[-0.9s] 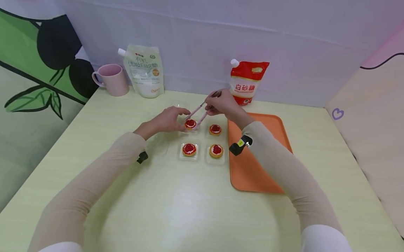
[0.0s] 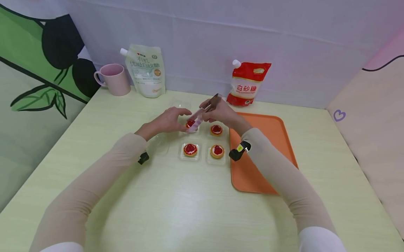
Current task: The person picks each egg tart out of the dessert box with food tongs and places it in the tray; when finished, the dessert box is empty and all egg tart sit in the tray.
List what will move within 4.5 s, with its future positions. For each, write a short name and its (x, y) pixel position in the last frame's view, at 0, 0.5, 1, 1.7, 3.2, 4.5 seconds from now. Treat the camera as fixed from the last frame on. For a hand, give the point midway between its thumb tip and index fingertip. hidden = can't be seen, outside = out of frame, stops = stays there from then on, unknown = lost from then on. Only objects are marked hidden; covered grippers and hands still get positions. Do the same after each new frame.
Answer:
pink-tipped food tongs: (203, 112) (203, 112) (204, 111) (206, 110) (268, 112) (265, 113)
egg tart with red topping: (191, 125) (191, 124) (191, 124) (193, 123) (249, 120) (245, 122)
right hand: (194, 113) (191, 114) (192, 113) (194, 112) (255, 110) (252, 112)

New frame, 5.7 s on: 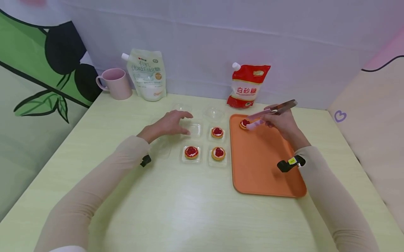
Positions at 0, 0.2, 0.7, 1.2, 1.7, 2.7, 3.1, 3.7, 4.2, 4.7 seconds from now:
pink-tipped food tongs: (270, 113) (272, 113) (266, 112) (257, 112) (241, 117) (212, 135) (209, 137) (208, 136) stops
left hand: (186, 126) (186, 126) (187, 126) (186, 126) (184, 145) (184, 151) stops
right hand: (257, 112) (258, 110) (252, 110) (243, 111) (226, 118) (200, 135) (195, 139) (194, 140) stops

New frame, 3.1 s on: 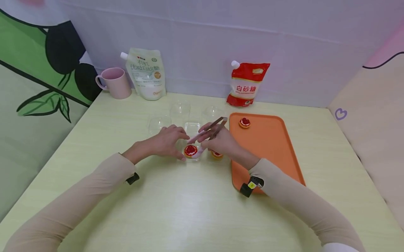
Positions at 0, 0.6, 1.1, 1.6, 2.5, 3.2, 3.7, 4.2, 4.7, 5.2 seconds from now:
pink-tipped food tongs: (208, 136) (207, 135) (206, 134) (204, 134) (215, 128) (257, 111) (277, 109) (281, 113) stops
egg tart with red topping: (191, 150) (191, 150) (191, 150) (191, 150) (199, 143) (236, 121) (257, 118) (262, 123) stops
right hand: (194, 138) (193, 139) (192, 139) (191, 139) (202, 131) (243, 112) (263, 108) (268, 113) stops

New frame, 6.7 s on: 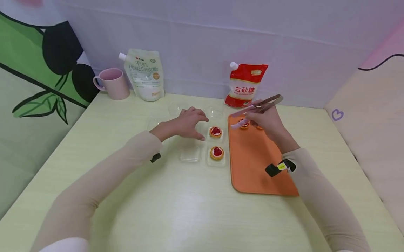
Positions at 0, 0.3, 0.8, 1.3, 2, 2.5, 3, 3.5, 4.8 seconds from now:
pink-tipped food tongs: (255, 111) (249, 113) (242, 116) (238, 117) (232, 119) (231, 119) (235, 117) (255, 110) (264, 121)
egg tart with red topping: (215, 132) (215, 132) (215, 132) (215, 132) (216, 131) (216, 131) (219, 129) (235, 121) (246, 134)
right hand: (242, 111) (235, 113) (229, 115) (225, 117) (220, 120) (219, 120) (222, 118) (242, 111) (250, 122)

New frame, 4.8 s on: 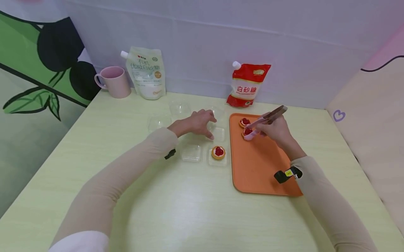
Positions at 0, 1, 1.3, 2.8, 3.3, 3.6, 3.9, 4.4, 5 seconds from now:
pink-tipped food tongs: (266, 121) (272, 116) (272, 116) (251, 130) (239, 137) (238, 138) (236, 139) stops
left hand: (210, 130) (210, 130) (210, 130) (209, 154) stops
right hand: (252, 122) (257, 115) (257, 116) (236, 132) (226, 140) (223, 142) stops

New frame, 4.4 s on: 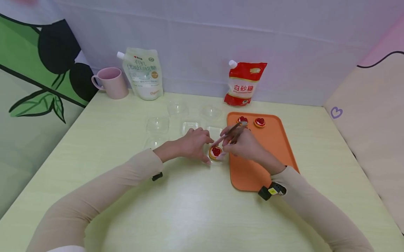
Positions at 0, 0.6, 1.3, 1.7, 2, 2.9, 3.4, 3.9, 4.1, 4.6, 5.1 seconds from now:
pink-tipped food tongs: (230, 138) (231, 137) (249, 123) (277, 114) (281, 117) (279, 119) (288, 113) (301, 101) (298, 97) (296, 97) (307, 113)
egg tart with red topping: (216, 153) (216, 152) (228, 138) (254, 127) (261, 130) stops
right hand: (216, 143) (217, 142) (233, 128) (260, 116) (266, 119) (265, 120) (272, 113) (302, 98) (318, 94) (290, 103) (299, 109)

